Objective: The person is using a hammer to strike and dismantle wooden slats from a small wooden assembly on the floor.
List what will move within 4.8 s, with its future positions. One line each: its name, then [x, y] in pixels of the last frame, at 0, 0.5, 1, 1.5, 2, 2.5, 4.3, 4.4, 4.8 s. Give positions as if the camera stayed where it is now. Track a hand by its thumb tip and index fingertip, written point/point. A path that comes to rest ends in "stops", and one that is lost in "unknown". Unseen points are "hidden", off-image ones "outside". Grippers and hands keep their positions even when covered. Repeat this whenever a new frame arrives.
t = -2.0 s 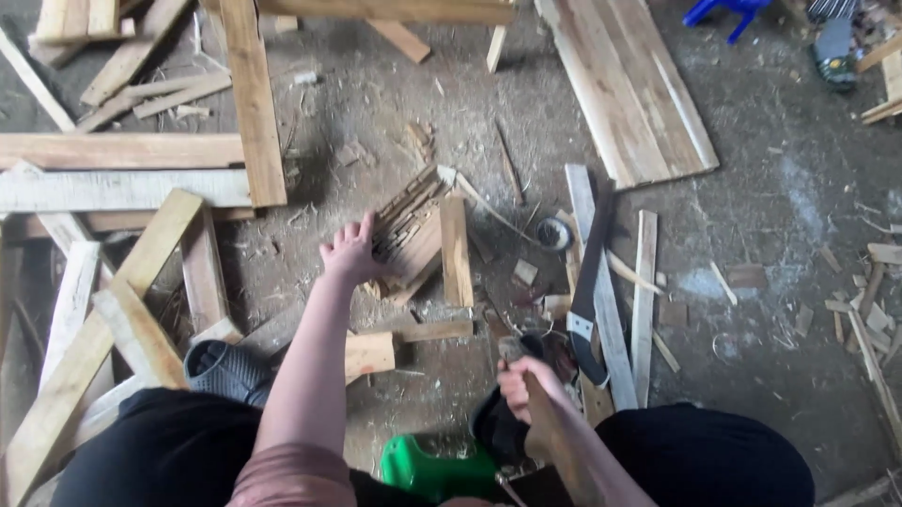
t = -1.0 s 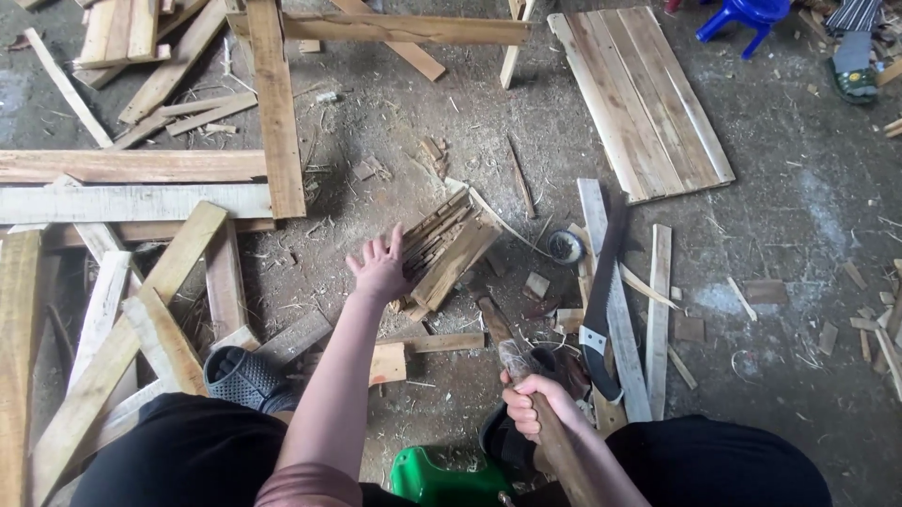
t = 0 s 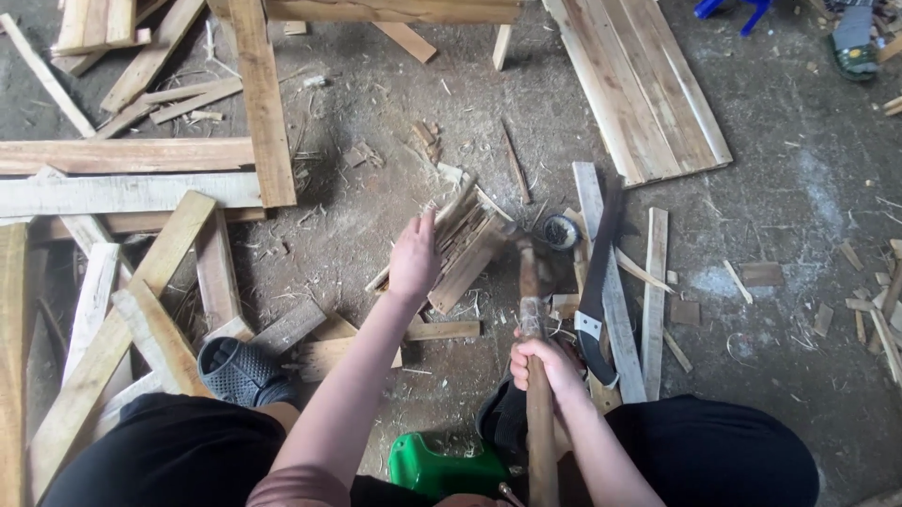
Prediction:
claw hammer with wooden handle: [537, 373] [586, 344] [596, 272] [609, 211] [540, 282] [547, 282] [583, 230] [575, 222] [587, 205]
block of joined wooden slats: [458, 251] [458, 251] [450, 258] [440, 243] [438, 244] [440, 240] [434, 249] [437, 247] [440, 255]
left hand: [432, 242]/[433, 217] [430, 252]/[407, 220] [428, 270]/[412, 248] [438, 253]/[410, 241] [440, 253]/[415, 248] [440, 251]/[416, 245] [461, 286]/[425, 238] stops
right hand: [525, 351]/[517, 335] [576, 332]/[560, 307] [562, 291]/[565, 267] [575, 186]/[595, 195] [502, 259]/[515, 275] [504, 262]/[521, 276] [594, 231]/[598, 230] [572, 202]/[599, 217] [601, 181]/[628, 192]

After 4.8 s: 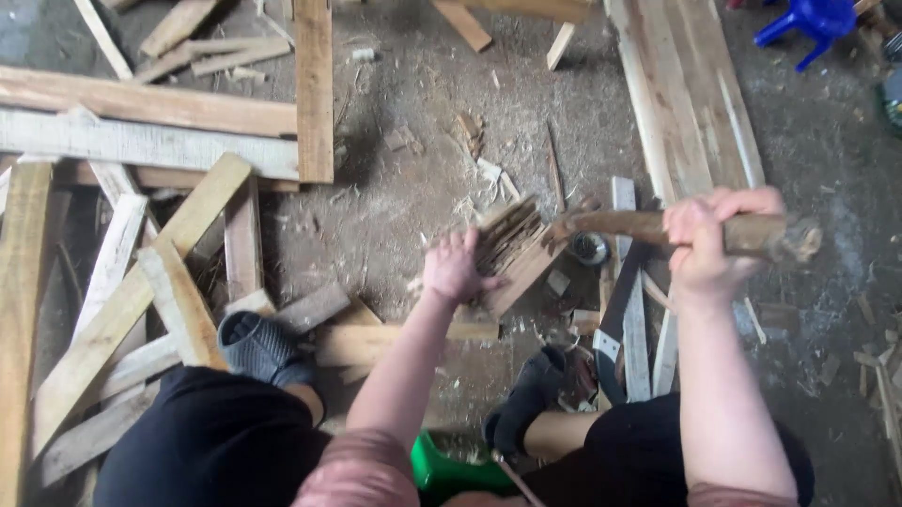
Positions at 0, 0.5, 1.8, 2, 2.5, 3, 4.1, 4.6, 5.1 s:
claw hammer with wooden handle: [669, 228] [664, 230] [684, 197] [579, 311] [677, 231] [702, 232] [750, 226] [683, 216] [685, 168]
short wooden slat: [471, 237] [468, 242] [479, 232] [477, 238] [477, 235] [470, 250] [495, 219] [485, 210] [464, 175]
block of joined wooden slats: [510, 259] [507, 266] [517, 251] [513, 258] [512, 259] [513, 272] [521, 250] [511, 242] [511, 213]
left hand: [499, 283]/[469, 234] [501, 285]/[464, 234] [504, 286]/[470, 235] [508, 289]/[465, 234] [503, 287]/[466, 227] [507, 291]/[476, 230] [503, 247]/[518, 193] [477, 211]/[475, 188] [455, 176]/[457, 172]
right hand: [689, 207]/[719, 222] [696, 203]/[722, 201] [706, 182]/[733, 183] [550, 320]/[561, 335] [687, 215]/[718, 220] [751, 198]/[786, 199] [827, 189]/[851, 193] [668, 209]/[685, 204] [691, 113]/[713, 131]

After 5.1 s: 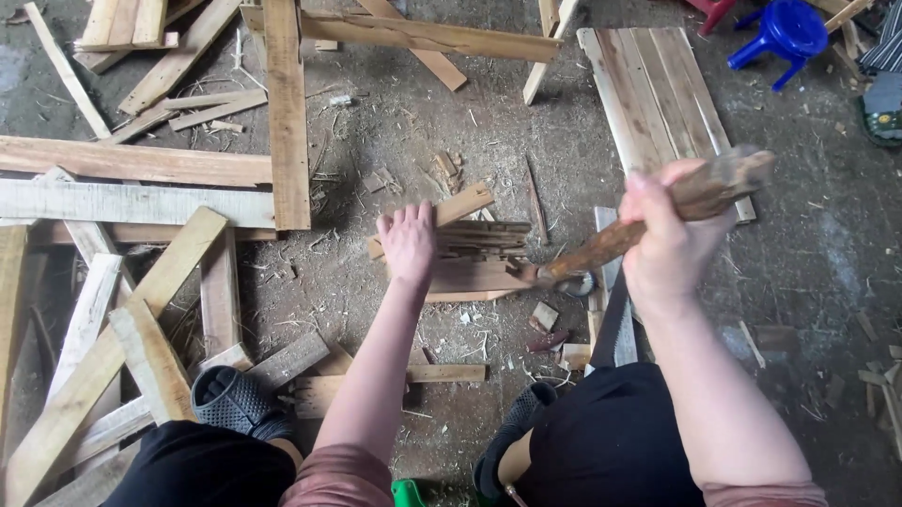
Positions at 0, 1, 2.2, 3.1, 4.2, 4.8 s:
claw hammer with wooden handle: [634, 225] [619, 348] [685, 356] [687, 404] [672, 419] [635, 413]
short wooden slat: [433, 220] [390, 213] [425, 256] stops
block of joined wooden slats: [476, 261] [408, 261] stops
left hand: [425, 220]/[427, 215] [392, 211]/[383, 202] [471, 293]/[468, 286] [497, 320]/[507, 330] [559, 332]/[548, 331] [561, 340]/[546, 341]
right hand: [635, 170]/[657, 189] [764, 399]/[766, 391] [776, 355]/[798, 359] [741, 413]/[757, 413] [661, 497]/[689, 486] [611, 500]/[635, 498]

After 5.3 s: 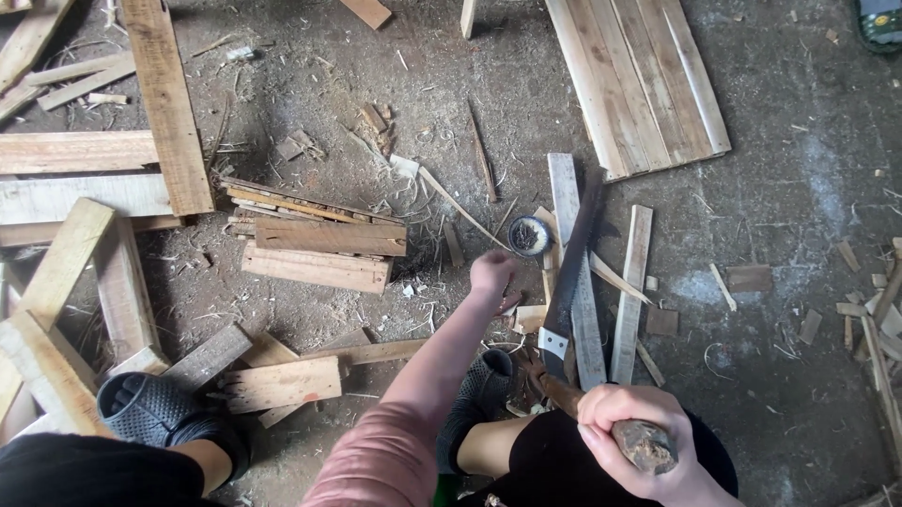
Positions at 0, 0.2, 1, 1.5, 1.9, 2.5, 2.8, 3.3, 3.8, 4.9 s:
claw hammer with wooden handle: [585, 407] [586, 407] [504, 409] [499, 392] [509, 383] [507, 397] [501, 317] [491, 338] [462, 397] [414, 344]
short wooden slat: [331, 237] [331, 237] [335, 240] [259, 205] [257, 261] [324, 337] [316, 280] [326, 273] [326, 272] [329, 252]
left hand: [513, 268]/[510, 257] [513, 290]/[502, 271] [349, 251]/[355, 215] [276, 220]/[263, 212] [182, 281]/[249, 250] [320, 345]/[331, 335] [323, 313]/[313, 294] [331, 313]/[305, 282] [327, 306]/[302, 289] [342, 286]/[311, 288]
right hand: [587, 435]/[603, 435] [589, 436]/[606, 439] [516, 406]/[531, 414] [498, 373]/[521, 395] [533, 352]/[550, 378] [545, 368]/[567, 391] [536, 255]/[544, 269] [514, 343]/[515, 331] [437, 358]/[434, 364] [399, 355]/[407, 344]

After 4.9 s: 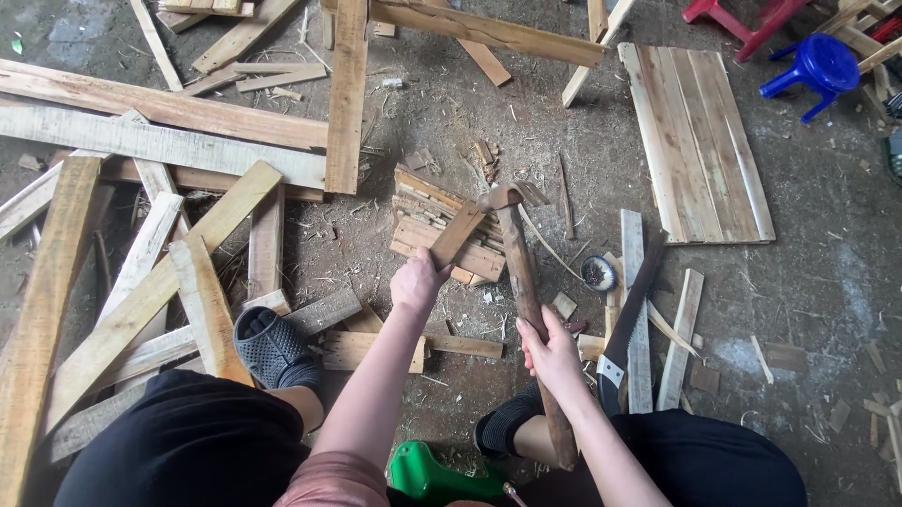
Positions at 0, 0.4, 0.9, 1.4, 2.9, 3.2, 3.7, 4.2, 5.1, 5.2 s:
claw hammer with wooden handle: [531, 317] [529, 313] [534, 317] [542, 306] [561, 275] [567, 265] [578, 245] [577, 286] [529, 343] [528, 336]
short wooden slat: [454, 237] [455, 236] [458, 238] [455, 233] [458, 235] [463, 235] [461, 237] [460, 232] [464, 269] [466, 266]
left hand: [453, 269]/[425, 267] [454, 270]/[426, 268] [457, 269]/[428, 267] [458, 269]/[428, 267] [460, 268]/[430, 267] [461, 267]/[432, 266] [461, 270]/[432, 268] [460, 269]/[434, 265] [461, 296]/[457, 299] [461, 299]/[454, 301]
right hand: [520, 323]/[521, 318] [508, 318]/[530, 298] [524, 315]/[527, 301] [533, 311]/[542, 296] [552, 273]/[553, 255] [552, 254]/[548, 246] [568, 239]/[565, 228] [565, 293]/[562, 270] [513, 335]/[494, 312] [507, 325]/[486, 286]

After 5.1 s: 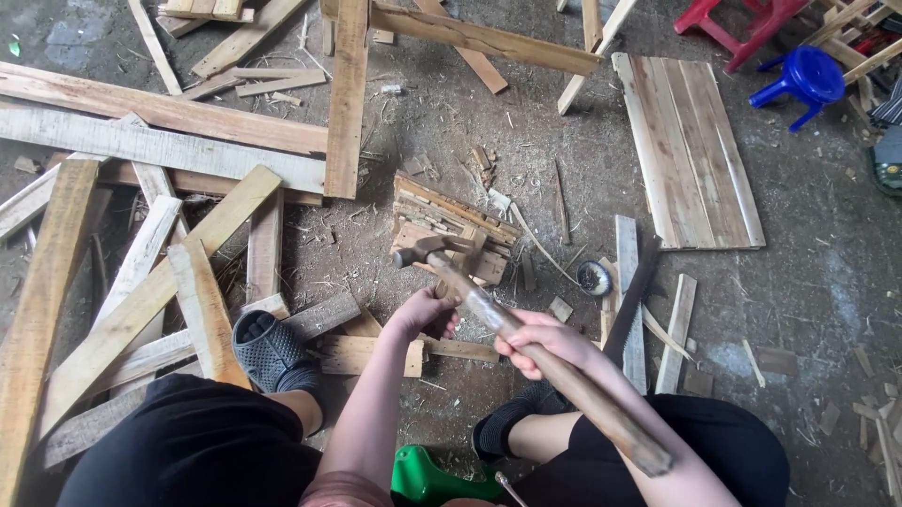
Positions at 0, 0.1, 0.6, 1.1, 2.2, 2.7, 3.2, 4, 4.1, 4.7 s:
claw hammer with wooden handle: [528, 342] [528, 336] [550, 260] [591, 185] [562, 137] [574, 152] [563, 148] [541, 168] [550, 176] [602, 299]
short wooden slat: [462, 272] [464, 269] [462, 274] [475, 279] [481, 273] [481, 272] [482, 272] [471, 266] stops
left hand: [460, 298]/[455, 302] [460, 301]/[453, 303] [471, 292]/[469, 296] [463, 286]/[472, 295] [460, 277]/[486, 299] [462, 277]/[487, 297] [466, 279]/[491, 302] [456, 271]/[493, 301] stops
right hand: [513, 334]/[493, 312] [508, 325]/[486, 287] [530, 274]/[515, 254] [579, 175]/[567, 179] [569, 94]/[561, 117] [594, 101]/[581, 125] [581, 99]/[570, 122] [552, 115]/[564, 113] [561, 137]/[575, 128] [630, 304]/[660, 299]

